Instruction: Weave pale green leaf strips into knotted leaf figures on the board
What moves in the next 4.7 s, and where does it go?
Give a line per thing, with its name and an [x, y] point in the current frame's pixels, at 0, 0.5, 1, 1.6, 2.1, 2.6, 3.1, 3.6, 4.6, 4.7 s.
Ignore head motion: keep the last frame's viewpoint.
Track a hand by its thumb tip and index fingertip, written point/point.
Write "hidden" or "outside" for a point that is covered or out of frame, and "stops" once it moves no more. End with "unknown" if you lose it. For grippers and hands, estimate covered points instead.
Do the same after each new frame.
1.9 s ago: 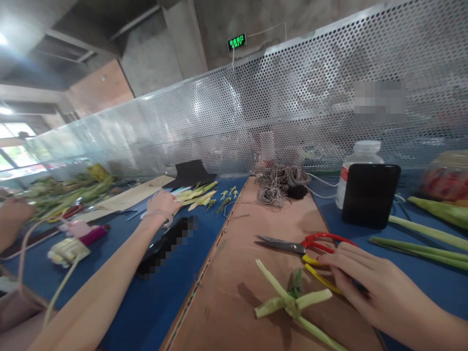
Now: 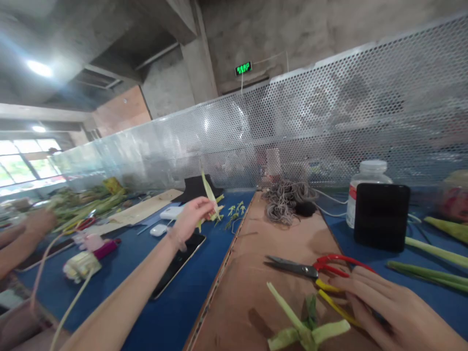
thin pale green leaf strip: [209, 193] [295, 243] [289, 241] [279, 243] [284, 250] [287, 271] [288, 286] [289, 291] [280, 285] [281, 285]
left hand: [216, 205]/[215, 208] [295, 264]/[289, 265] [290, 261]/[286, 253] [278, 250]/[282, 237] [280, 258]/[288, 254] [286, 279]/[293, 277] [285, 271]/[290, 268] [289, 271]/[295, 280] [191, 208]/[190, 211] [190, 204]/[191, 207]
right hand: [352, 297]/[327, 284] [372, 301]/[335, 285] [356, 299]/[332, 295] [353, 307]/[328, 297] [295, 267]/[277, 261] [301, 276]/[288, 274] [299, 263]/[290, 264] [300, 272]/[294, 273] [301, 272]/[299, 278] [302, 274]/[299, 277]

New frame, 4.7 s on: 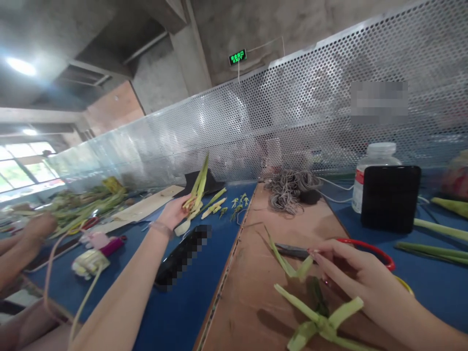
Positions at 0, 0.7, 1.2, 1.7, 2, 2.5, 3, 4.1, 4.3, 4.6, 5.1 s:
thin pale green leaf strip: [291, 270] [300, 253] stops
long pointed green leaf: [199, 187] [276, 206] [306, 210] [291, 221] [289, 217] [277, 214] [204, 183] [184, 189] [190, 190] stops
torn yellow-green leaf piece: hidden hidden hidden hidden hidden [321, 220] [316, 215] hidden hidden hidden [219, 168]
left hand: [194, 196]/[195, 199] [275, 235]/[279, 224] [294, 258]/[296, 250] [281, 249]/[287, 239] [271, 243]/[278, 237] [257, 229]/[260, 228] [183, 191]/[187, 190] [183, 195]/[184, 195] [191, 200]/[190, 199] [191, 202]/[190, 197] [193, 194]/[191, 191]
right hand: [314, 257]/[310, 261] [326, 240]/[322, 230] [317, 254]/[307, 231] [332, 242]/[322, 225] [338, 242]/[326, 224] [349, 239]/[336, 223] [359, 237]/[350, 219] unknown

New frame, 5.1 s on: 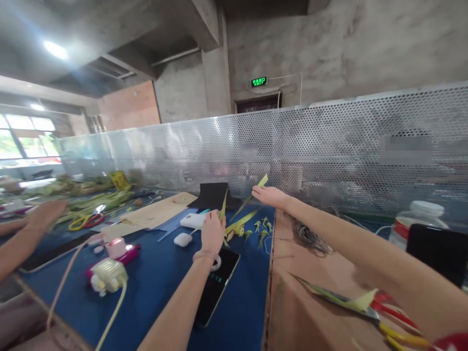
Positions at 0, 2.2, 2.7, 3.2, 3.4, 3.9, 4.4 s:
long pointed green leaf: [223, 210] [286, 277] [290, 272] [292, 261] [298, 279] [302, 285] [300, 291]
left hand: [226, 216]/[223, 211] [291, 265]/[293, 259] [294, 266]/[296, 260] [295, 253]/[292, 238] [297, 257]/[299, 248] [310, 269]/[304, 256] [306, 273]/[303, 259]

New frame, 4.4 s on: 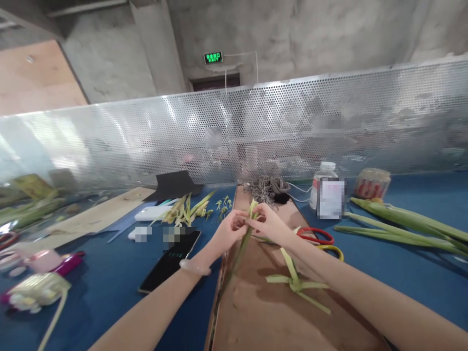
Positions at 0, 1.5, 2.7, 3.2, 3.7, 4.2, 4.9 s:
thin pale green leaf strip: [276, 239] [276, 239] [268, 232] [250, 222] [247, 220] [251, 226] [261, 227]
long pointed green leaf: [245, 239] [216, 179] hidden hidden hidden hidden hidden
left hand: [249, 225]/[249, 217] [241, 214]/[244, 215] [242, 219]/[245, 219] [252, 229]/[257, 223] [249, 221]/[247, 212] [249, 222]/[246, 211] [257, 231]/[258, 231]
right hand: [250, 221]/[254, 213] [222, 179]/[225, 179] [279, 231]/[281, 235] [269, 235]/[264, 230] [269, 246]/[259, 240] [266, 238]/[265, 245] [278, 232]/[276, 233]

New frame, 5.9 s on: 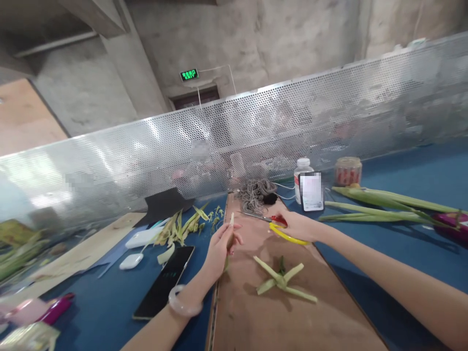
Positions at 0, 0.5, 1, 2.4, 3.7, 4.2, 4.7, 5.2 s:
thin pale green leaf strip: [230, 234] [231, 236] [235, 238] [235, 237] [210, 250] [204, 253] [221, 249] [237, 257]
scissors with red and yellow handles: [271, 221] [263, 235] [262, 236] [262, 237] [272, 224] stops
left hand: [233, 226]/[240, 228] [234, 227]/[239, 235] [239, 230]/[244, 239] [238, 231]/[244, 240] [206, 217]/[212, 220] [201, 219]/[209, 221] [223, 222]/[226, 217] [246, 233]/[247, 236]
right hand: [272, 229]/[275, 223] [265, 246]/[269, 242] [262, 244]/[266, 243] [263, 245]/[271, 245] [224, 246]/[221, 239] outside outside [245, 220]/[245, 230]

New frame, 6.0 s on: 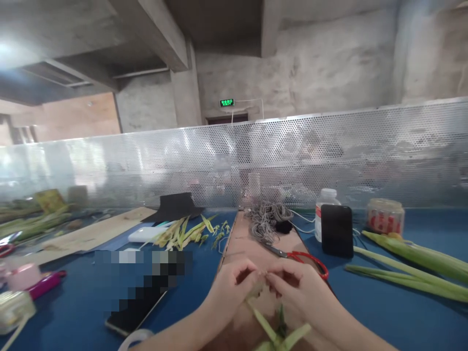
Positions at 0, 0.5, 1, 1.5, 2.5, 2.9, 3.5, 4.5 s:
thin pale green leaf strip: [257, 289] [259, 289] [256, 298] [256, 294] [236, 324] [239, 327] [237, 327] [231, 258]
left hand: [262, 271]/[261, 284] [263, 274]/[265, 294] [266, 276]/[265, 290] [263, 272]/[264, 285] [264, 279]/[263, 290] [265, 281]/[265, 289] [266, 280]/[262, 293] [233, 241]/[235, 240]
right hand: [268, 275]/[265, 282] [274, 279]/[268, 285] [271, 282]/[272, 290] [270, 279]/[264, 281] [271, 288]/[271, 292] [272, 282]/[275, 291] [270, 285]/[270, 289] [246, 243]/[244, 248]

